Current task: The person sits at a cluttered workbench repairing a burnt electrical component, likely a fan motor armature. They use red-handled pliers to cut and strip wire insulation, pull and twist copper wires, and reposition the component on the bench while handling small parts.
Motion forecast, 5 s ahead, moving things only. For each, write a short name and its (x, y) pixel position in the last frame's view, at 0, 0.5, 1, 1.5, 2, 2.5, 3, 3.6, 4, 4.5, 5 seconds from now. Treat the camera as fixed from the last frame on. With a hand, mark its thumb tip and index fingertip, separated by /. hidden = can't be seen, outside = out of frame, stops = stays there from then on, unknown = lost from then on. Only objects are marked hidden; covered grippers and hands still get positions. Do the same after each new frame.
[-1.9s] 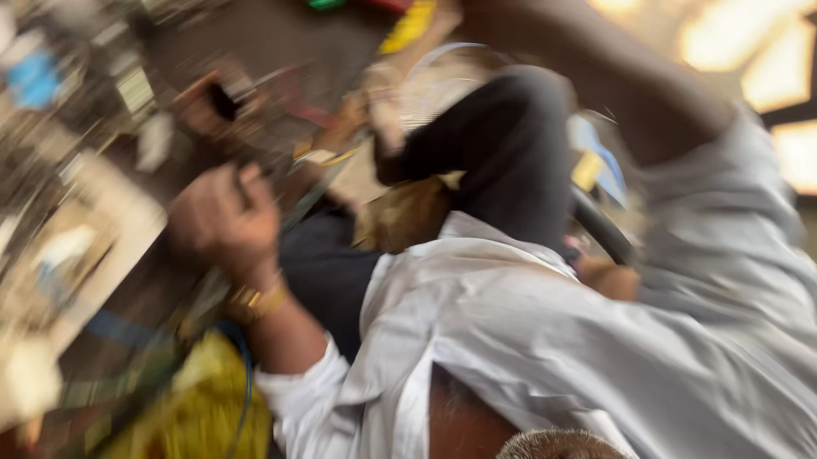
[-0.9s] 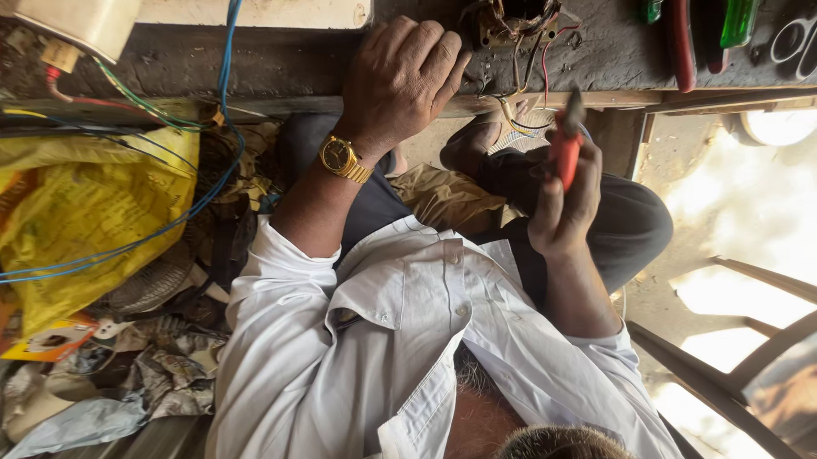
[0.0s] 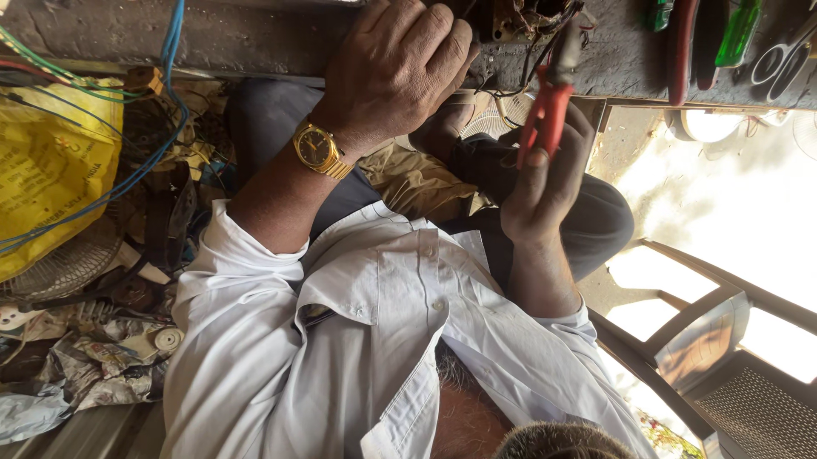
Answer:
red-handled cutting pliers: (551, 99) (561, 113) (545, 92) (562, 102) (641, 112) (639, 126) (646, 123) (628, 101) (693, 134) (678, 118) (685, 115)
left hand: (458, 55)/(452, 29) (456, 57)/(451, 26) (454, 60)/(451, 23) (455, 55)/(452, 19) (461, 41)/(454, 14) (449, 21)/(435, 5) (441, 14)/outside (434, 18)/outside (540, 49)/(556, 22) unknown
right hand: (540, 156)/(541, 115) (547, 172)/(549, 120) (543, 145)/(551, 104) (539, 140)/(550, 94) (621, 148)/(656, 97) (602, 173)/(645, 129) (613, 170)/(640, 125) (601, 152)/(620, 109) (653, 173)/(680, 131) (646, 154)/(667, 121) (653, 151)/(676, 121)

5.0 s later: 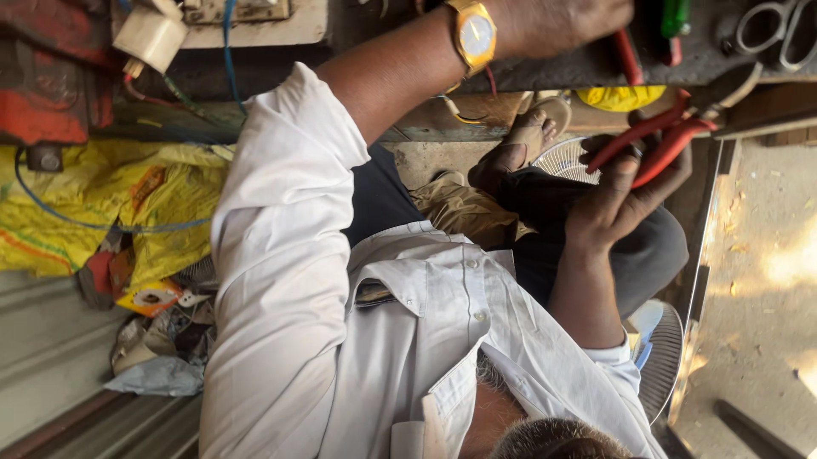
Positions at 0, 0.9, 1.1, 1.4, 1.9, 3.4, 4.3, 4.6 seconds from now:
red-handled cutting pliers: (674, 125) (661, 128) (651, 122) (644, 126) (560, 185) (510, 163) (514, 195) (519, 193)
small green-handled screwdriver: hidden (491, 118) (482, 104) (479, 91) (471, 90) (471, 87) (479, 90) (481, 88)
left hand: (619, 19)/(617, 17) (509, 184)/(529, 172) (505, 162)/(524, 146) (502, 150)/(525, 134) (494, 148)/(512, 121) (479, 143)/(497, 114) (483, 156)/(505, 134) (486, 157)/(509, 135)
right hand: (633, 164)/(675, 135) (615, 172)/(668, 139) (608, 167)/(659, 134) (600, 168)/(655, 133) (524, 186)/(583, 151) (496, 155)/(534, 139) (489, 165)/(529, 155) (494, 164)/(534, 155)

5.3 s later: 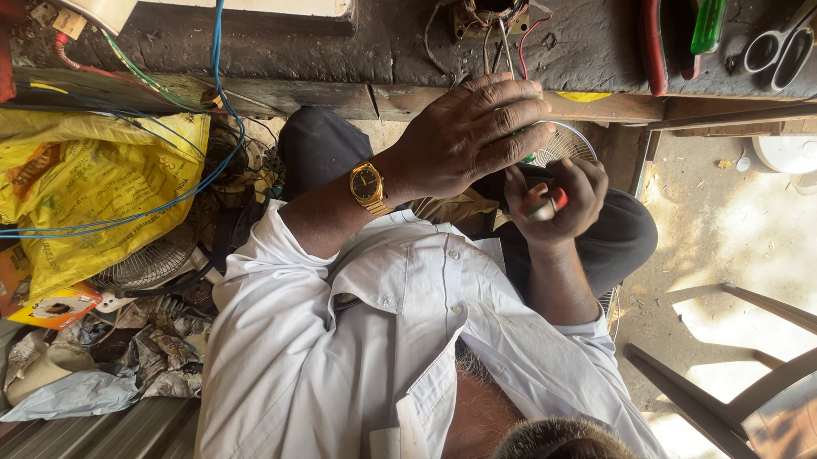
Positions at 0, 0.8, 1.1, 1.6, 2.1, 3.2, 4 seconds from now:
red-handled cutting pliers: (544, 201) (556, 185) (557, 212) (553, 176) (549, 193) (574, 240) (500, 197)
small green-handled screwdriver: (514, 82) (521, 83) (523, 82) (526, 83) (524, 93) (530, 81) (503, 106)
left hand: (523, 152)/(553, 132) (527, 149)/(564, 129) (526, 143)/(570, 128) (531, 145)/(570, 127) (529, 159)/(569, 142) (535, 140)/(579, 124) (505, 150)/(534, 140)
right hand: (508, 169)/(567, 163) (521, 159)/(574, 149) (513, 166)/(575, 154) (518, 164)/(572, 157) (510, 170)/(567, 150) (525, 191)/(589, 175) (477, 183)/(528, 157)

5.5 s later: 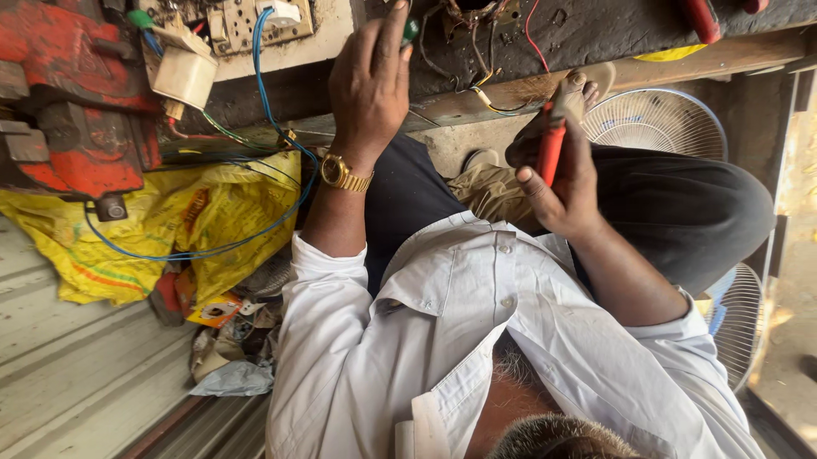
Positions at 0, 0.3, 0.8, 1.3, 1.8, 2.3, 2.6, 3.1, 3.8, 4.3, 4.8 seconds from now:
red-handled cutting pliers: (554, 134) (544, 131) (544, 135) (543, 129) (551, 158) (537, 156) (553, 156) (543, 99) (550, 79) (573, 85) (546, 79)
small green-handled screwdriver: (410, 28) outside hidden hidden hidden hidden hidden hidden hidden hidden hidden
left hand: (409, 42)/outside (425, 11)/outside unknown
right hand: (521, 171)/(555, 107) (527, 170)/(550, 109) (530, 172)/(549, 116) (540, 165)/(558, 113) (536, 188)/(568, 138) (526, 194)/(550, 147) (541, 191)/(570, 146) (541, 144)/(566, 92) (554, 126)/(583, 71) (561, 132)/(588, 72) (550, 118)/(580, 60)

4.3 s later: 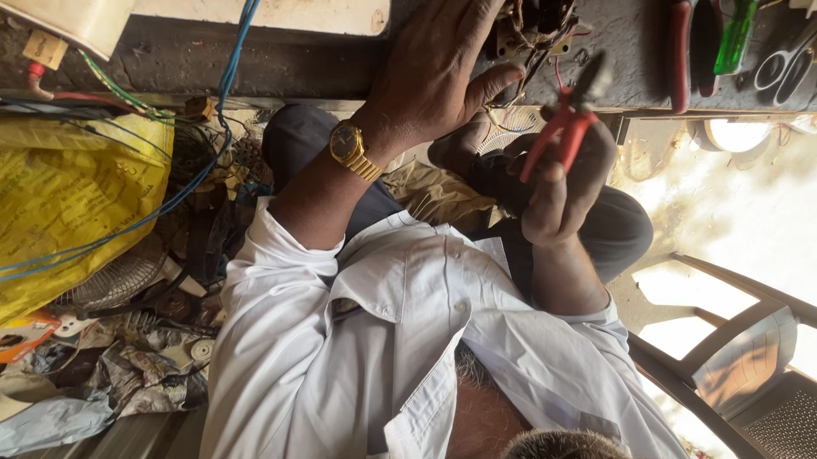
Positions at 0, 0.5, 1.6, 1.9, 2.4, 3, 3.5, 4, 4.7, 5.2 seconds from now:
red-handled cutting pliers: (568, 121) (542, 108) (599, 38) (591, 34) (588, 28) (580, 35) (575, 35) (574, 42) (574, 45) (575, 52)
burnt motor stator with wires: (536, 22) (536, 22) (536, 22) (536, 22) (536, 22) (548, 17) (543, 15) (547, 17) (556, 24) (559, 30)
left hand: (513, 75)/outside (507, 75)/outside (495, 57)/outside (475, 48)/outside (491, 67)/(488, 41) (508, 47)/(516, 26) (505, 48)/(519, 23) (506, 49)/(520, 28) (515, 50)/(526, 30) (520, 24)/(515, 21)
right hand: (555, 162)/(578, 111) (548, 148)/(569, 97) (581, 55)/(612, 39) (579, 66)/(600, 49) (577, 73)/(595, 52) stops

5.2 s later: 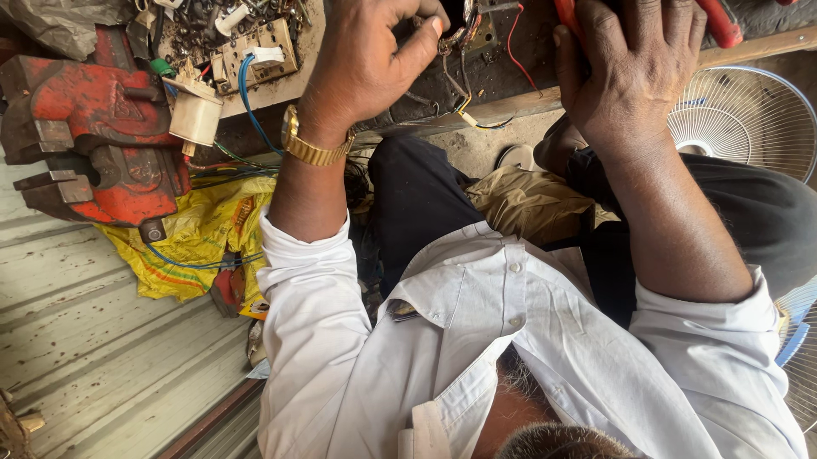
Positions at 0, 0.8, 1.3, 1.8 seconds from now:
red-handled cutting pliers: (567, 13) (572, 21) (579, 27) hidden
burnt motor stator with wires: (454, 18) (452, 25) (459, 28) (469, 29)
left hand: (436, 25)/(435, 23) (447, 29)/(439, 37) (455, 29)/(447, 36) (454, 18)/(452, 26)
right hand: (582, 42)/(590, 8) (586, 50)/outside (590, 50)/(597, 8) (597, 52)/(602, 17)

